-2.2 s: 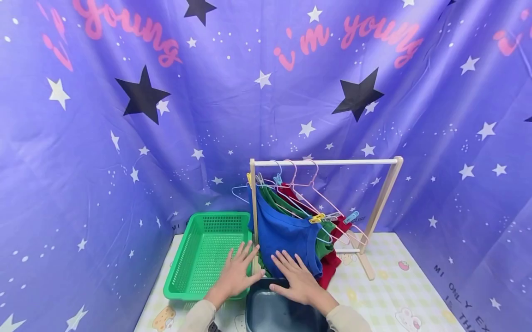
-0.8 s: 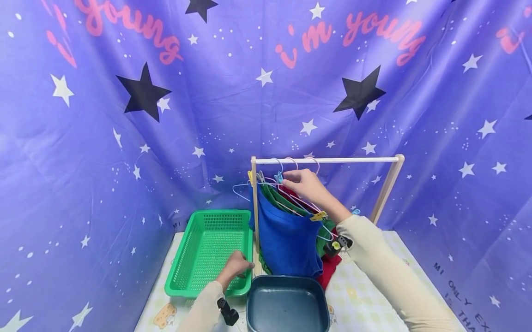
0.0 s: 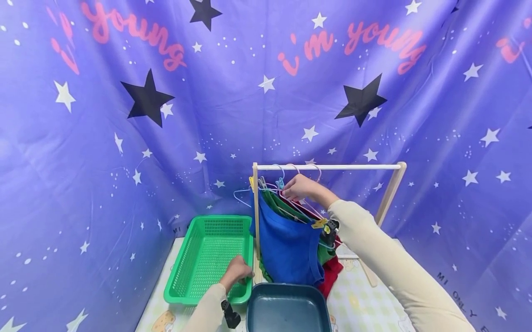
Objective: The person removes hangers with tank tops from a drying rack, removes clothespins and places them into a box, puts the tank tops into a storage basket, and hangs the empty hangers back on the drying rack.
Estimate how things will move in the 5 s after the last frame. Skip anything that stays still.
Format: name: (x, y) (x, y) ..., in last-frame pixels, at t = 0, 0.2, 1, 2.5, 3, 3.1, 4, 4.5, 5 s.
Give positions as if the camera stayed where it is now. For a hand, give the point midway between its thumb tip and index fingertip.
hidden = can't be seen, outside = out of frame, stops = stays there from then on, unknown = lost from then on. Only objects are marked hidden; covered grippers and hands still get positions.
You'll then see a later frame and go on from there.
light blue wire hanger: (281, 200) (281, 200) (281, 200) (301, 202) (312, 208) (313, 208) (321, 216) (293, 213) (280, 215)
blue tank top: (288, 246) (289, 246) (288, 247) (297, 245) (306, 248) (306, 248) (307, 253) (293, 253) (287, 256)
yellow clothespin: (252, 184) (251, 184) (251, 183) (269, 181) (279, 188) (280, 190) (282, 200) (254, 203) (242, 211)
yellow clothespin: (319, 224) (318, 225) (315, 234) (341, 232) (358, 234) (360, 236) (370, 236) (348, 232) (341, 231)
right hand: (289, 193) (287, 195) (288, 201) (308, 201) (322, 208) (324, 209) (333, 215) (308, 215) (292, 217)

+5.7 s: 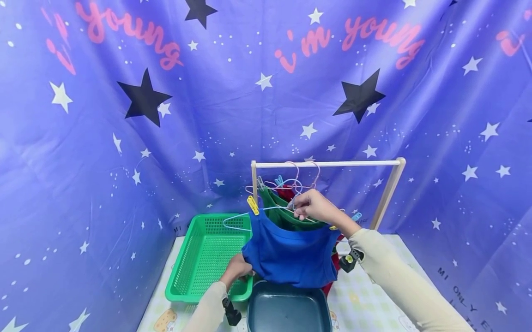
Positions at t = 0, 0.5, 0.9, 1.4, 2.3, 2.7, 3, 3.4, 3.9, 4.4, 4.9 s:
light blue wire hanger: (288, 210) (287, 210) (285, 211) (283, 211) (279, 216) stops
yellow clothespin: (253, 206) (251, 206) (250, 207) (248, 208) (245, 214) (243, 218) (243, 220) (243, 220) (243, 219) (240, 220) (238, 221)
yellow clothespin: (333, 228) (332, 226) (331, 226) (329, 226) hidden hidden hidden hidden (331, 217) stops
left hand: (256, 272) (257, 272) (257, 273) (258, 273) (243, 220) (247, 211) (249, 212) (248, 212) stops
right hand: (301, 212) (298, 213) (297, 213) (294, 214) (292, 217) stops

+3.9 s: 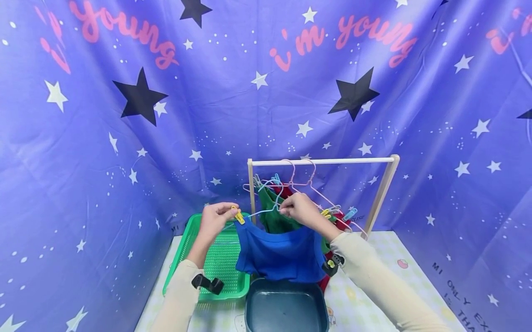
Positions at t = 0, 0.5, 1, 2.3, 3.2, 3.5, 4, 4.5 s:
yellow clothespin: (239, 217) (237, 218) (235, 219) (253, 221) (278, 259) (283, 264) hidden hidden
left hand: (244, 209) (242, 209) (240, 210) (259, 217) (291, 263) (296, 268) (300, 278) (309, 296)

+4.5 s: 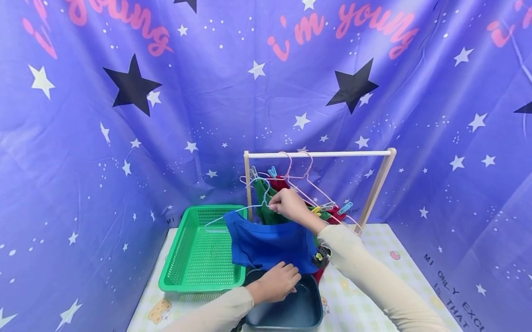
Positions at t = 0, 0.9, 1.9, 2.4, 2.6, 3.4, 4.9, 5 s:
light blue wire hanger: (265, 207) (263, 208) (261, 222) (261, 230) stops
blue tank top: (273, 244) (271, 245) (270, 252) (268, 251) (268, 251) (267, 251) (259, 248) (259, 246)
yellow clothespin: (316, 210) (315, 212) (307, 236) (293, 260) (291, 261) (285, 264) (294, 261) (294, 262)
left hand: (304, 287) (303, 307) (302, 310) (302, 310) (301, 311) (298, 304) (306, 265) (306, 266)
right hand: (276, 208) (275, 209) (273, 225) (266, 227) (265, 226) (263, 224) (262, 229) (262, 230)

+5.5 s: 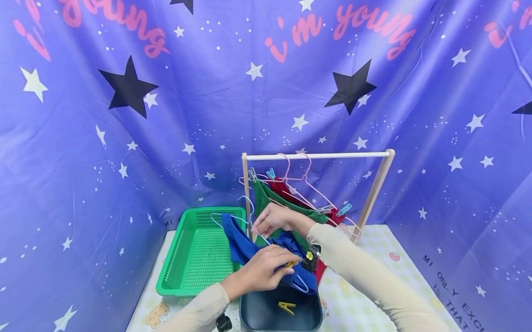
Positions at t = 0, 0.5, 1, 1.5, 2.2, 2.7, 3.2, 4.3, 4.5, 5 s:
light blue wire hanger: (254, 234) (252, 235) (252, 235) (252, 236) (251, 236) (251, 236) (251, 236) (258, 226) (260, 220) (264, 210)
blue tank top: (253, 250) (249, 251) (249, 250) (248, 250) (247, 251) (247, 251) (247, 251) (266, 247) (268, 247) (272, 245)
yellow clothespin: (292, 265) (290, 261) (287, 260) (286, 263) (285, 264) (285, 264) (285, 263) (281, 269) stops
left hand: (305, 267) (300, 262) (297, 259) (296, 260) (297, 257) (296, 255) (296, 255) (293, 268) (293, 271) (291, 277)
right hand: (260, 233) (259, 233) (259, 234) (259, 236) (258, 237) (258, 237) (260, 237) (268, 228) (272, 224) (277, 212)

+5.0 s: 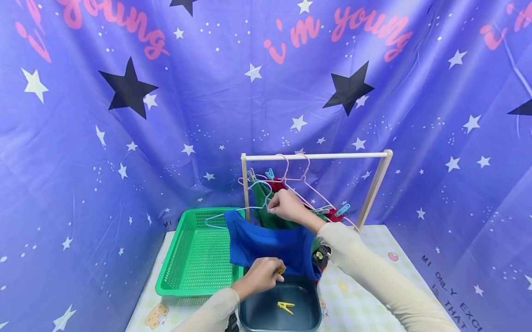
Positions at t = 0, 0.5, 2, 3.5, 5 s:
yellow clothespin: (281, 271) hidden hidden hidden (266, 288)
left hand: (290, 277) (288, 289) (280, 295) (280, 290) (282, 244)

